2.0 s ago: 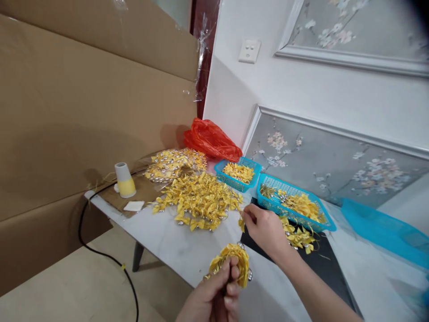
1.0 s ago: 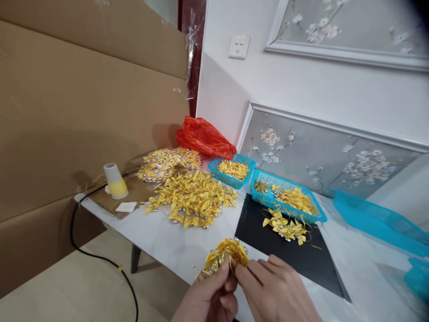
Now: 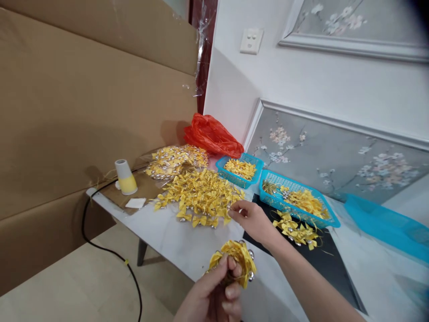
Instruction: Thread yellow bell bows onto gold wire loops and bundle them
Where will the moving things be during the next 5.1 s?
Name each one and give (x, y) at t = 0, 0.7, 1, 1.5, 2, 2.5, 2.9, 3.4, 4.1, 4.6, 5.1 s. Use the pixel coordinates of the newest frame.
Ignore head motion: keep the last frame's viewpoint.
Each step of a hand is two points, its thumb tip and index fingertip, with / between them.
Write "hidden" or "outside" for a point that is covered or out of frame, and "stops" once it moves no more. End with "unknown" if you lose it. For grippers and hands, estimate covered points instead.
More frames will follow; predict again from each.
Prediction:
bundle of yellow bell bows: (234, 260) (230, 252) (229, 252) (229, 264) (229, 266) (232, 262) (229, 256) (232, 248) (241, 247) stops
yellow bell bow: hidden hidden hidden hidden (226, 204) (240, 214) (265, 292) outside outside outside outside
left hand: (230, 258)/(233, 264) (229, 253)/(236, 255) (220, 254)/(227, 253) (228, 258)/(229, 264) (231, 262)/(232, 266) (230, 261)/(235, 264) (229, 259)/(236, 255) (230, 255)/(235, 247) (237, 252)/(244, 246) (238, 253)/(246, 247) (239, 255)/(246, 250)
right hand: (228, 211)/(230, 213) (247, 265)/(234, 272) (246, 230)/(237, 235) (216, 203)/(216, 202) (228, 195)/(228, 199) (248, 203)/(247, 204) (260, 252)/(245, 266) outside outside outside outside

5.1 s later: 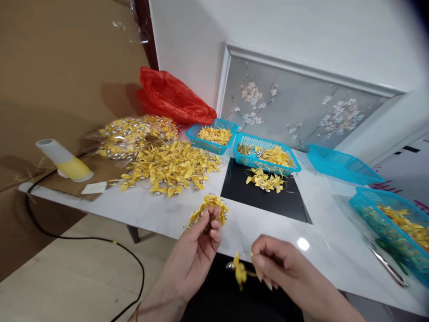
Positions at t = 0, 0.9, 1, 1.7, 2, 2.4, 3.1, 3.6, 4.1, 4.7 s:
bundle of yellow bell bows: (209, 210) (199, 217) (197, 215) (194, 213) (198, 216) (200, 218) (196, 215) (202, 218) (200, 218) (196, 215)
yellow bell bow: hidden hidden hidden hidden hidden hidden (189, 185) (189, 185) (199, 188) (206, 220)
left hand: (208, 215)/(213, 210) (208, 220)/(209, 216) (205, 219)/(206, 217) (187, 214)/(190, 214) (195, 217)/(198, 217) (198, 217)/(200, 219) (200, 216)/(203, 211) (197, 220)/(198, 214) (196, 219)/(197, 216) (200, 216)/(203, 212)
right hand: (253, 257)/(259, 271) (216, 225)/(195, 213) (215, 226)/(193, 216) (198, 180)/(200, 177) (197, 181)/(199, 178) (195, 178)/(197, 179) (208, 213)/(204, 227) (204, 177)/(204, 179) (198, 175)/(200, 173) (211, 208)/(210, 215)

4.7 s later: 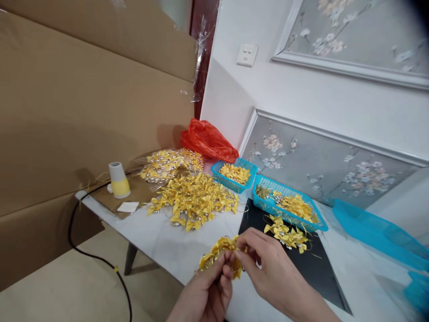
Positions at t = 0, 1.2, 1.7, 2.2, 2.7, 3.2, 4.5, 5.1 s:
yellow bell bow: hidden (235, 208) (226, 240) hidden hidden hidden hidden hidden
left hand: (224, 258)/(228, 253) (216, 256)/(220, 250) (221, 257)/(225, 253) (223, 262)/(221, 253) (217, 259)/(221, 253) (213, 257)/(220, 259) (218, 258)/(222, 256) (218, 255)/(222, 249)
right hand: (238, 251)/(237, 260) (241, 204)/(243, 201) (239, 240)/(223, 236) (227, 271)/(216, 260) (239, 200)/(241, 196) (243, 199)/(242, 197) (236, 207)/(234, 207) (227, 206)/(228, 210)

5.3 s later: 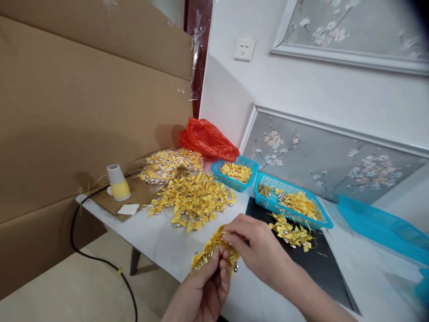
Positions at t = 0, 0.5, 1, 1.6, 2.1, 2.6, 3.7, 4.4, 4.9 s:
yellow bell bow: hidden hidden hidden (219, 211) (236, 216) hidden hidden hidden hidden
left hand: (219, 256)/(223, 248) (220, 255)/(219, 243) (215, 260)/(219, 255) (215, 258)/(218, 255) (218, 257)/(221, 250) (224, 263)/(223, 251) (218, 262)/(221, 257) (218, 260)/(221, 252) (221, 257)/(219, 244)
right hand: (227, 232)/(222, 241) (238, 266)/(217, 256) (223, 205)/(223, 204) (217, 201)/(218, 199) (236, 214)/(230, 215) (236, 260)/(214, 254) (219, 213)/(221, 211) (227, 242)/(223, 251) (232, 260)/(214, 265)

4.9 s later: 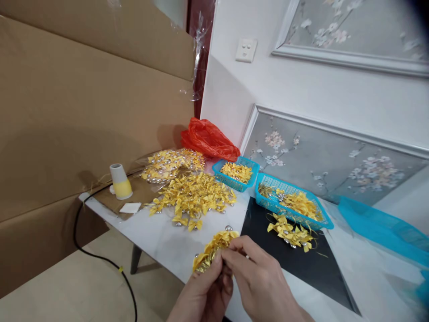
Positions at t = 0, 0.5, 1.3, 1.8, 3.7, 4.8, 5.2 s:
bundle of yellow bell bows: (215, 250) (216, 251) (210, 247) (217, 250) (217, 260) (221, 253) (224, 259)
yellow bell bow: hidden hidden hidden hidden (227, 199) (253, 239) hidden
left hand: (222, 256)/(221, 243) (213, 257)/(216, 251) (210, 253)/(214, 247) (221, 254)/(226, 249) (223, 256)/(221, 266) (224, 255)/(228, 251) (227, 262)/(230, 258)
right hand: (234, 258)/(215, 263) (228, 206)/(226, 204) (230, 206)/(233, 210) unknown

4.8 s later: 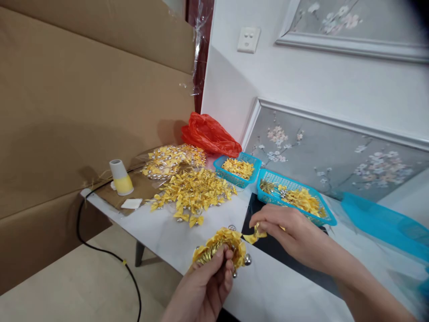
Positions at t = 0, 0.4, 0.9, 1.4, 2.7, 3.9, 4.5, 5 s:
bundle of yellow bell bows: (221, 250) (224, 255) (224, 264) (213, 246) (207, 236) (212, 246) (209, 249) (214, 248)
yellow bell bow: hidden hidden hidden hidden hidden (191, 221) (197, 223) (224, 213)
left hand: (224, 251)/(228, 247) (227, 258)/(230, 255) (227, 262)/(227, 260) (213, 255)/(216, 245) (212, 242)/(213, 233) (209, 249)/(212, 245) (207, 254)/(210, 249) (213, 252)/(217, 250)
right hand: (258, 221)/(250, 231) (228, 255)/(231, 258) (221, 253)/(214, 250) (222, 192)/(221, 191) (225, 242)/(209, 243) (227, 220)/(217, 224) (199, 205)/(201, 206) (224, 203)/(225, 207)

